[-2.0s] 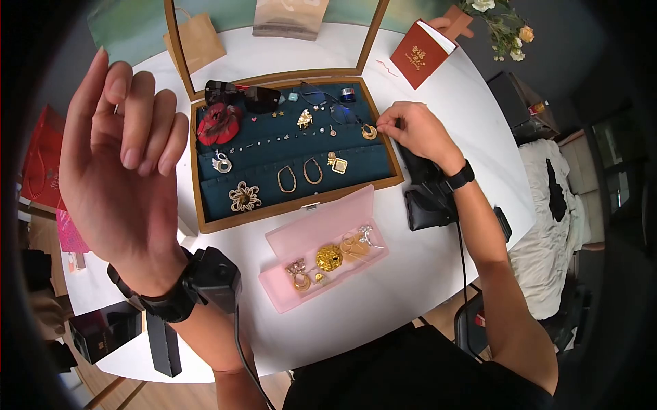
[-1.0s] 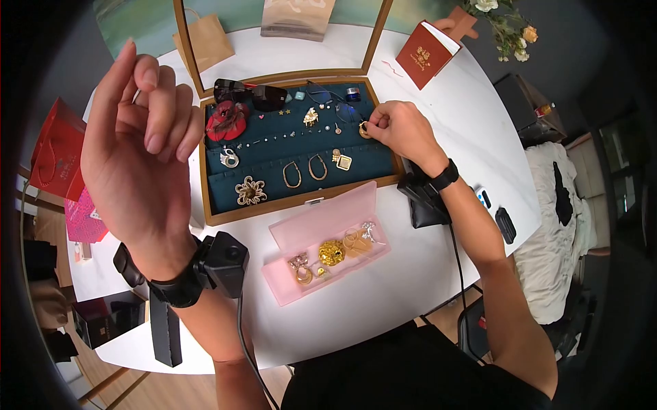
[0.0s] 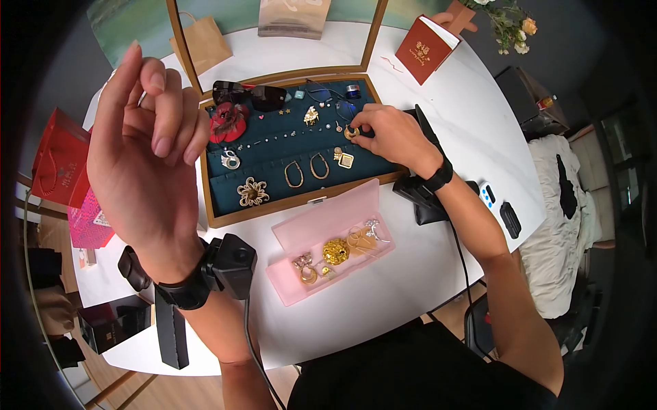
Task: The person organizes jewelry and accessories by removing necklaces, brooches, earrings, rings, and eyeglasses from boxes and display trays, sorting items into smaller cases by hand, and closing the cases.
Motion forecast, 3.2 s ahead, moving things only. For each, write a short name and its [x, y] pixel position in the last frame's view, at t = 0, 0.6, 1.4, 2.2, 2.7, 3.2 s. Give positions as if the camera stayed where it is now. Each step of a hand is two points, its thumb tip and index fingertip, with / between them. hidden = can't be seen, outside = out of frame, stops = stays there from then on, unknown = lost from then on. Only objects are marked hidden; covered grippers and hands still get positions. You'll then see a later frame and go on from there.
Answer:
gold crescent hoop earring: [351, 132] [350, 120] [345, 121] [339, 118] [347, 108] [347, 121]
right hand: [358, 139]/[358, 128] [356, 126]/[357, 121] [345, 117]/[356, 121] [345, 115]/[348, 110] [355, 110]/[356, 106] [352, 116]/[351, 115]

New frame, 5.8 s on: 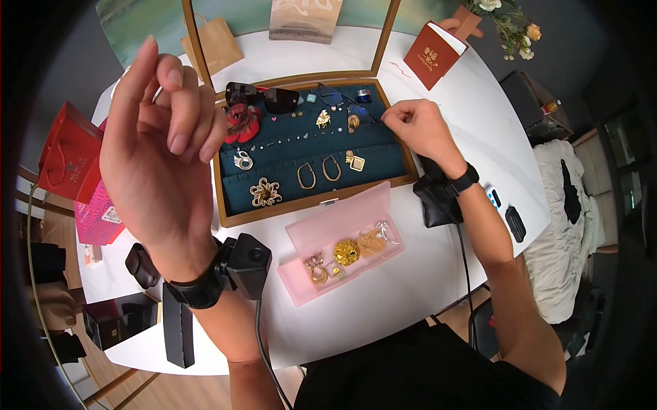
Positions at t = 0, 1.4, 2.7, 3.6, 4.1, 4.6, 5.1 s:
gold crescent hoop earring: [353, 122] [360, 122] [369, 133] [367, 134] [367, 135] [370, 136] [386, 122]
right hand: [387, 119]/[388, 118] [358, 133]/[373, 133] [371, 140]/[364, 123] [368, 142]/[367, 126] [373, 143]/[364, 129] [376, 145]/[374, 130] [393, 139]/[388, 110]

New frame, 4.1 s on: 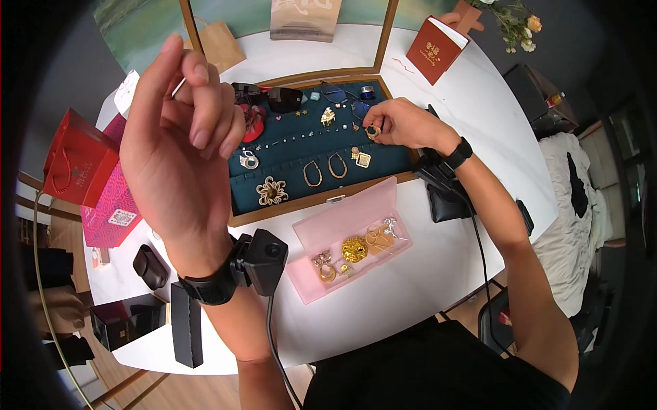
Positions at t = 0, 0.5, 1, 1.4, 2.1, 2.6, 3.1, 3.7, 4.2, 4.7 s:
gold crescent hoop earring: [372, 131] [375, 132] [390, 117] [390, 104] [397, 114] [389, 99] [389, 106] [400, 98] [394, 104] [370, 101]
right hand: [378, 139]/[368, 126] [381, 141]/[378, 126] [397, 133]/[391, 105] [397, 122]/[397, 82] [404, 126]/[411, 93] [405, 109]/[404, 83] [406, 101]/[406, 88] [407, 92]/[408, 79] [403, 90]/[404, 83] [397, 87]/[391, 78]

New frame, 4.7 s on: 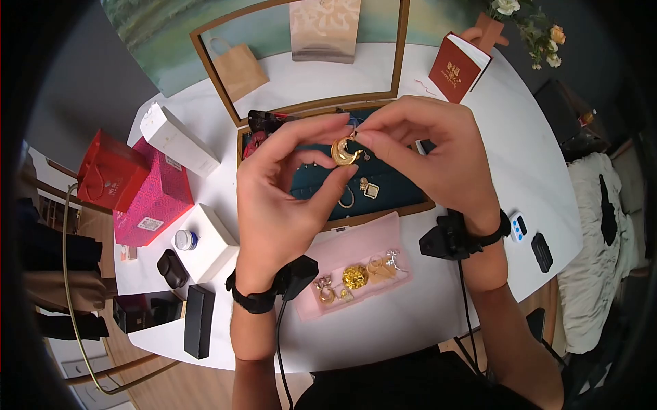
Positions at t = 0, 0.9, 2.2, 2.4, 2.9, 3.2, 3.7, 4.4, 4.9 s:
gold crescent hoop earring: [345, 153] [349, 146] [357, 147] [388, 133] [407, 155] [406, 155] hidden hidden [405, 156]
left hand: [347, 171]/[338, 116] [348, 165]/[341, 123] [344, 152]/[346, 128] [328, 142]/[320, 112] [264, 137]/[277, 114] [242, 139]/[256, 117] [168, 152]/[160, 198] [298, 189]/[290, 192] [226, 283]/[215, 285]
right hand: [370, 137]/[368, 125] [370, 161]/[357, 117] [373, 132]/[365, 123] [398, 122]/[397, 122] [408, 145]/[409, 145] [406, 143]/[409, 141] [354, 166]/[358, 162] [439, 227]/[448, 235] [462, 244]/[484, 257]

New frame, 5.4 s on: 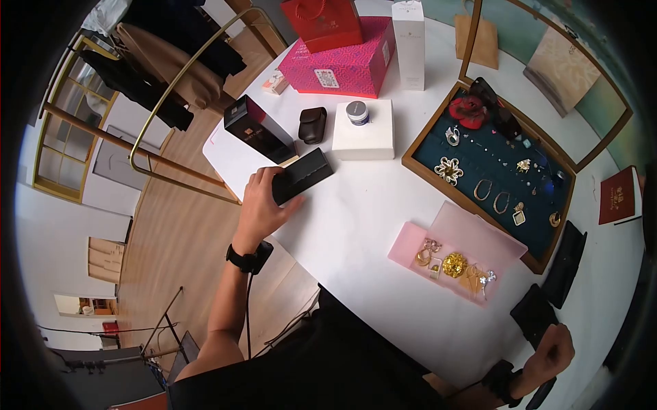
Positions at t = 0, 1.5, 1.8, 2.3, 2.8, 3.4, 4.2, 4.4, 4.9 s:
long black glasses case: [295, 179] [408, 304] [393, 292] [382, 295] [385, 303] [419, 331] [417, 326] [418, 325] [421, 309]
white cleaning cloth: hidden hidden hidden hidden hidden [402, 353] [404, 348] [405, 346] [412, 329]
left hand: [297, 194]/[281, 172] [350, 264]/[382, 288] [335, 251]/[368, 272] [331, 254]/[356, 281] [315, 264]/[352, 292] [347, 319]/[408, 315] [337, 320]/[409, 295] [338, 316]/[407, 295] [352, 316]/[410, 291]
right hand: [555, 322]/[548, 345] [427, 342]/[449, 324] [406, 345]/[432, 337] [403, 345]/[397, 343] [412, 342]/[419, 339] [479, 352]/[497, 339] [486, 354]/[469, 331] [486, 353]/[470, 330] [468, 355]/[486, 328]

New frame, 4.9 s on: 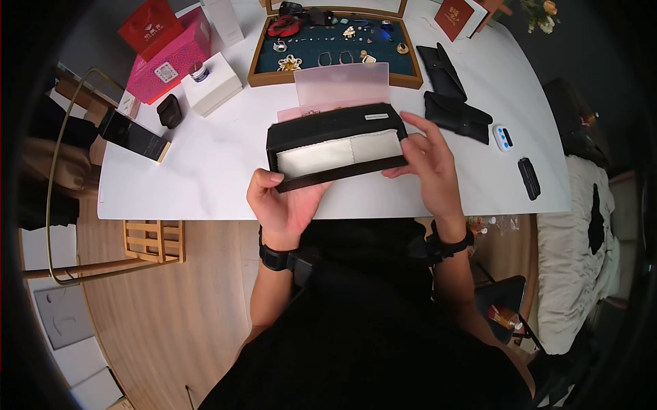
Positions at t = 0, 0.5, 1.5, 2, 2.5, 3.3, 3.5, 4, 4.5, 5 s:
long black glasses case: [337, 150] [342, 143] [337, 136] [340, 134] [346, 135] [347, 144] [343, 150] [333, 168] [311, 185] [325, 169]
white cleaning cloth: [339, 155] [344, 162] [342, 154] [343, 153] [345, 154] [356, 156] [346, 160] [321, 189] [304, 205] [327, 190]
left hand: [274, 179]/[306, 124] [308, 155]/[312, 146] [320, 158]/[313, 142] [319, 160]/[313, 142] [286, 166]/[303, 153] [319, 162]/[318, 146] [311, 164]/[311, 144] [299, 181]/[302, 159] [276, 194]/[277, 166] [286, 215]/[247, 175]
right hand: [410, 137]/[402, 114] [396, 155]/[394, 143] [347, 155]/[362, 143] [342, 164]/[352, 151] [321, 196]/[323, 193] [329, 199]/[325, 178] [330, 217]/[319, 179] [347, 220]/[337, 193] [366, 227]/[346, 208] [382, 204]/[377, 194]

